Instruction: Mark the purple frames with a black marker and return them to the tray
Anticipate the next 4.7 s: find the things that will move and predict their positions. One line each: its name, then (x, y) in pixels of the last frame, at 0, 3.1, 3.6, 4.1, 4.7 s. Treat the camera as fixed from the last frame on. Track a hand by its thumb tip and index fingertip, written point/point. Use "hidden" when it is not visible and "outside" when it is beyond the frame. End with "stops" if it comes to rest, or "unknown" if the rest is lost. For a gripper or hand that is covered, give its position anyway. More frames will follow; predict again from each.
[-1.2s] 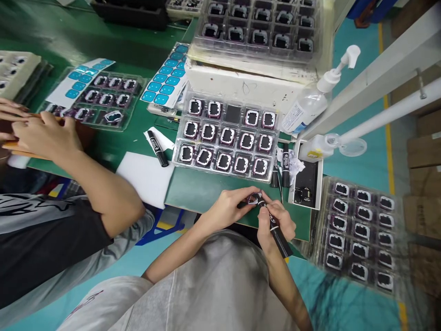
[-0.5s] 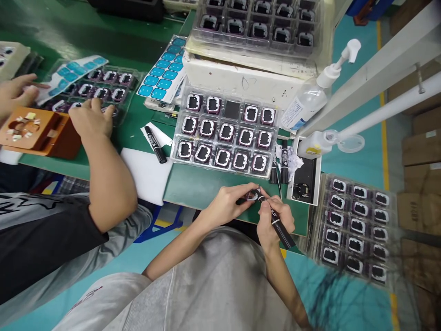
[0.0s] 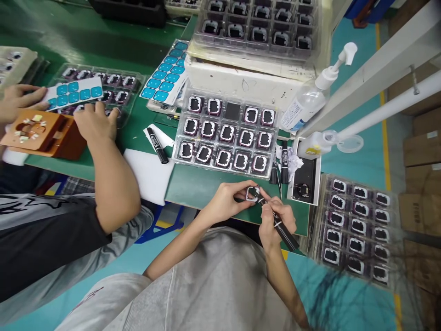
black marker: (282, 229) (284, 223) (278, 224) (278, 224) (273, 225)
purple frame: (253, 194) (231, 111) stops
purple frame: (251, 115) (242, 187) (249, 194) stops
left hand: (254, 202)/(258, 187) (246, 197)/(247, 176) (251, 201)/(254, 189) stops
right hand: (262, 206)/(265, 207) (268, 207)/(270, 206) (259, 205)/(262, 206) (257, 204)/(260, 205) (255, 204)/(257, 203)

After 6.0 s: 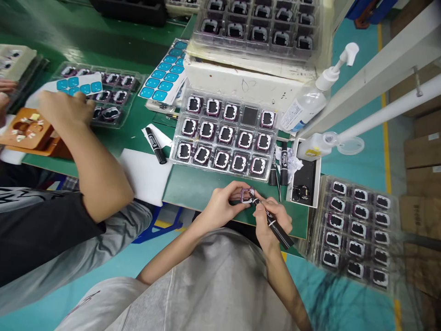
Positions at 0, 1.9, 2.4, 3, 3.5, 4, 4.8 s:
purple frame: (246, 195) hidden hidden (248, 115) stops
purple frame: (267, 119) hidden (272, 121) (246, 192) (246, 194) stops
left hand: (251, 205)/(250, 190) (268, 125)/(270, 113) (273, 133)/(277, 117) (249, 200)/(256, 186) (248, 200)/(256, 187) (248, 200)/(257, 188) (246, 201)/(252, 190)

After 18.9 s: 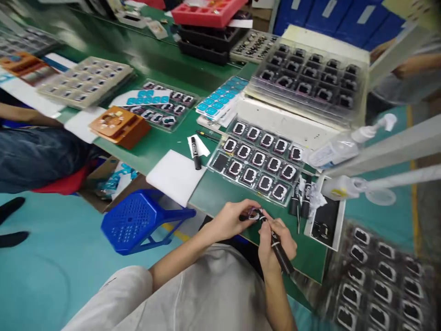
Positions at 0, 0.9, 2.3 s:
black marker: (278, 248) (278, 249) (291, 250)
purple frame: (254, 213) (257, 215) (251, 193)
left hand: (257, 220)/(261, 208) (256, 220)/(261, 208) (249, 198)/(247, 182)
right hand: (262, 222)/(265, 221) (264, 223)/(264, 224) (276, 227)/(279, 218)

